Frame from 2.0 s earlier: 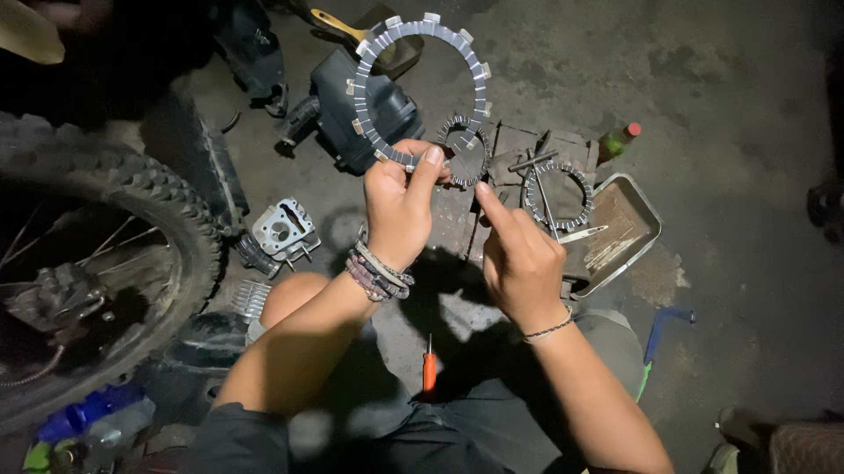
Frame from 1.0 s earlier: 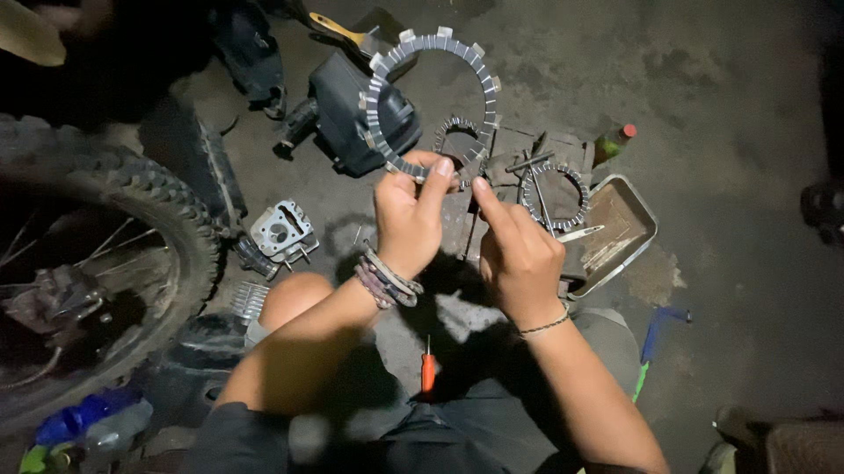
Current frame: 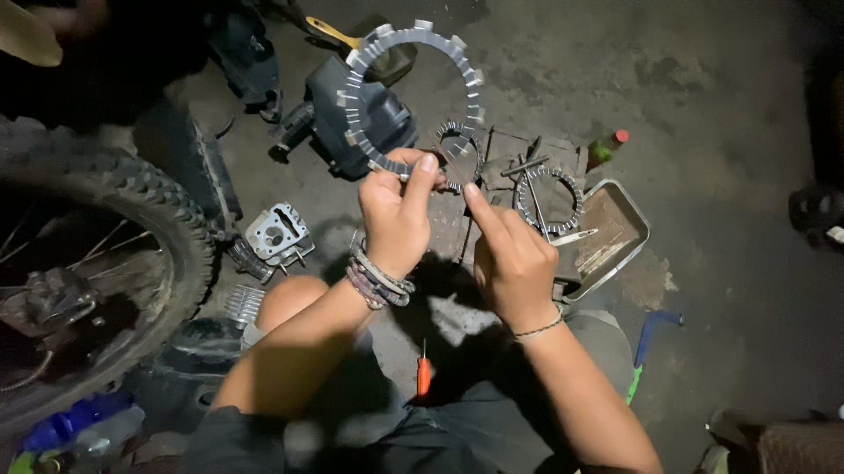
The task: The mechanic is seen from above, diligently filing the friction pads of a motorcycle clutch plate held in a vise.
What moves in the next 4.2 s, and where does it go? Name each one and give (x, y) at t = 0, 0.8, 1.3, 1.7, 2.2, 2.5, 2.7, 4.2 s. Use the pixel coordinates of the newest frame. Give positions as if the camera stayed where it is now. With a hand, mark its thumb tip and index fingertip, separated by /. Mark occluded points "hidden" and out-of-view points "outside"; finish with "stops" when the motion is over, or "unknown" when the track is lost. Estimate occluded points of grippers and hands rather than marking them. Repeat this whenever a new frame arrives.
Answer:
tabbed clutch friction plate: (411, 100) (407, 98) (417, 103) (414, 101) (413, 97) (421, 102) (422, 104) (370, 73)
left hand: (428, 158)/(438, 168) (426, 156)/(436, 167) (435, 159)/(444, 171) (430, 156)/(440, 168) (430, 152)/(438, 166) (438, 157)/(444, 172) (437, 156)/(447, 173) (395, 132)/(407, 135)

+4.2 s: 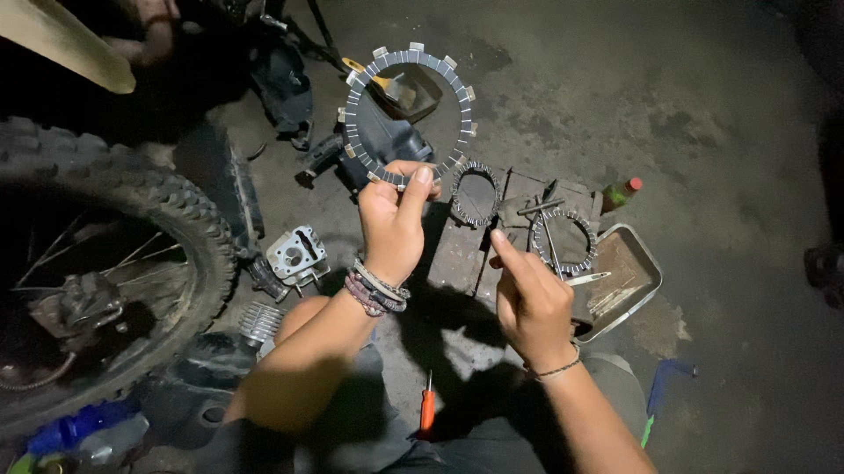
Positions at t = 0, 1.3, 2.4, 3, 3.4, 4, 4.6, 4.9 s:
tabbed clutch friction plate: (407, 117) (447, 146) (423, 125) (461, 154) (453, 147) (390, 111) (438, 137) (440, 139)
left hand: (425, 170)/(435, 173) (457, 193)/(466, 206) (437, 180)/(448, 181) (470, 204)/(474, 214) (466, 196)/(473, 208) (414, 165)/(425, 172) (450, 187)/(458, 192) (452, 188)/(459, 195)

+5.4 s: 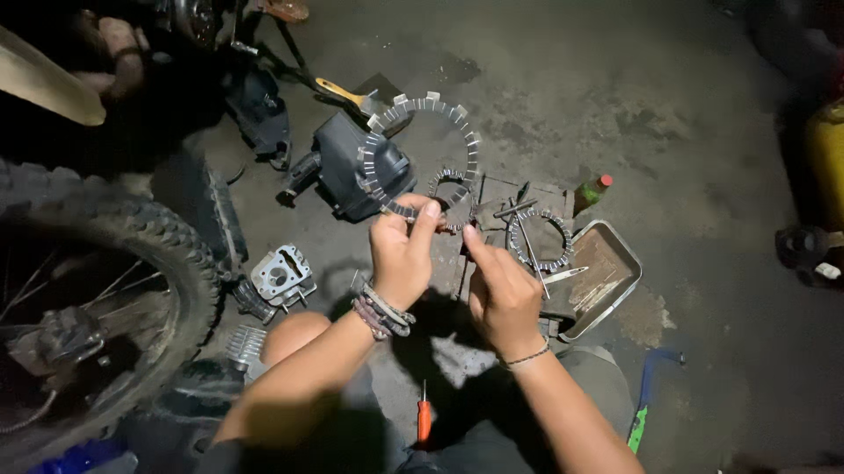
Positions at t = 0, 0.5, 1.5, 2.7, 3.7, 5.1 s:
tabbed clutch friction plate: (421, 158) (408, 153) (400, 143) (425, 159) (392, 140) (344, 127)
left hand: (434, 204)/(443, 213) (424, 199)/(432, 210) (417, 193)/(425, 194) (438, 205)/(444, 213) (410, 189)/(420, 194) (371, 173)/(383, 180)

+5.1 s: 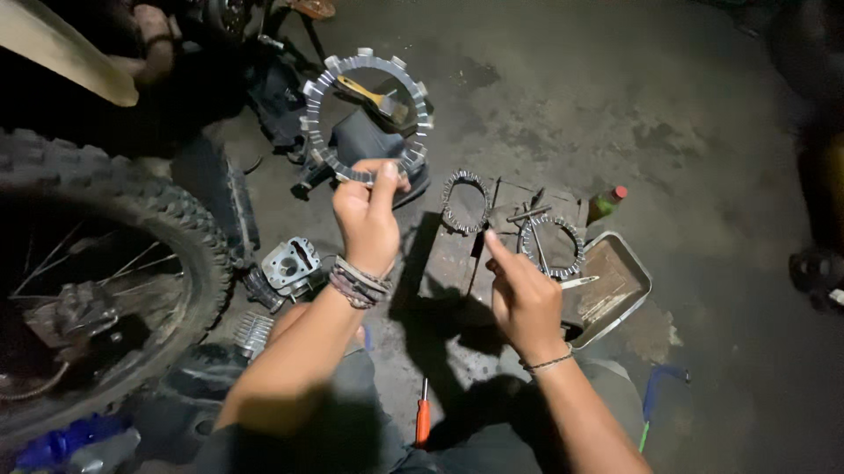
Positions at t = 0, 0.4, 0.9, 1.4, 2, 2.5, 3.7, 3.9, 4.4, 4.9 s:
tabbed clutch friction plate: (367, 118) (402, 125) (424, 138) (424, 141) (385, 115) (425, 136) (444, 150) (478, 174) (443, 148) (445, 152)
thin dark metal file: (473, 215) (468, 212) (470, 213) (470, 207) (469, 209) (469, 212) (498, 208) (501, 203) (470, 211) (467, 206)
left hand: (389, 165)/(401, 173) (418, 176)/(426, 179) (436, 188)/(446, 199) (438, 191)/(448, 202) (404, 168)/(414, 171) (438, 187)/(446, 188) (449, 191)/(456, 195) (465, 199)/(464, 201) (449, 197)/(453, 201) (438, 199)/(454, 207)
right hand: (507, 270)/(486, 236) (498, 264)/(480, 233) (500, 267)/(481, 235) (500, 261)/(483, 227) (500, 263)/(483, 231) (497, 265)/(483, 233) (508, 262)/(507, 232) (517, 261)/(512, 225) (494, 274)/(479, 229) (490, 272)/(476, 232)

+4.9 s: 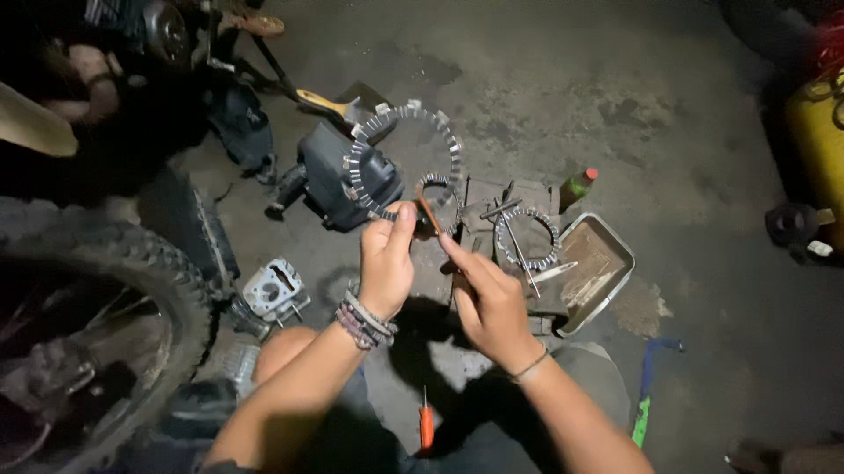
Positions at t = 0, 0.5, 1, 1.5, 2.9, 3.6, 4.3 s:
tabbed clutch friction plate: (405, 165) (399, 164) (395, 162) (350, 143) (427, 176) (346, 142) (379, 152)
thin dark metal file: (431, 217) (449, 213) (430, 220) (432, 222) (435, 202) (432, 216) (433, 217)
left hand: (403, 213)/(421, 217) (403, 206)/(424, 206) (400, 201)/(419, 209) (361, 185)/(386, 180) (423, 214)/(438, 224) (355, 182)/(379, 180) (386, 196)/(406, 195)
right hand: (464, 280)/(442, 242) (479, 274)/(459, 232) (467, 277)/(443, 237) (475, 278)/(448, 243) (472, 268)/(448, 228) (473, 275)/(446, 236) (475, 271)/(448, 237)

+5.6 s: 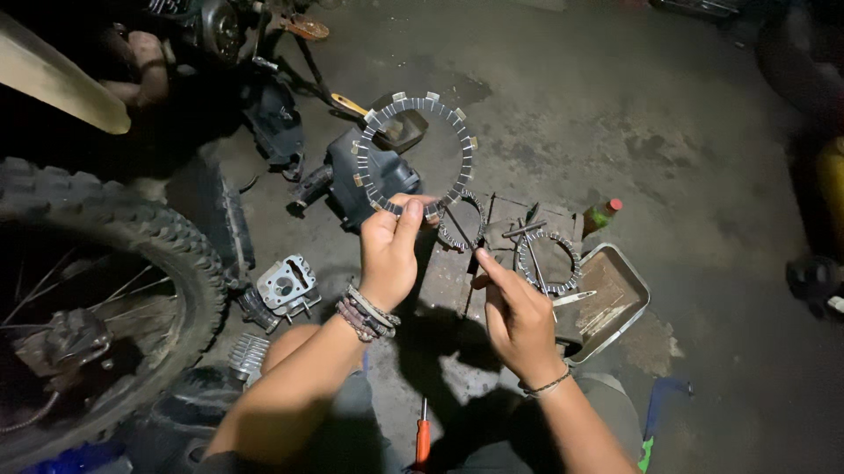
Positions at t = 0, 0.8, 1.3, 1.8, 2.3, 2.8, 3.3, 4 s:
tabbed clutch friction plate: (414, 157) (412, 156) (384, 141) (403, 149) (473, 189) (449, 170) (486, 204) (451, 174)
thin dark metal file: (463, 233) (461, 233) (452, 232) (477, 223) (540, 244) (503, 231) (484, 240) (527, 211)
left hand: (419, 199)/(439, 202) (415, 199)/(433, 201) (392, 185)/(413, 184) (406, 191)/(426, 191) (447, 221)/(453, 222) (438, 210)/(455, 209) (458, 228)/(459, 185) (435, 209)/(448, 186)
right hand: (495, 289)/(477, 252) (494, 289)/(472, 255) (495, 294)/(471, 255) (507, 286)/(492, 245) (532, 302)/(549, 268) (521, 286)/(514, 243) (517, 306)/(494, 260) (528, 274)/(537, 229)

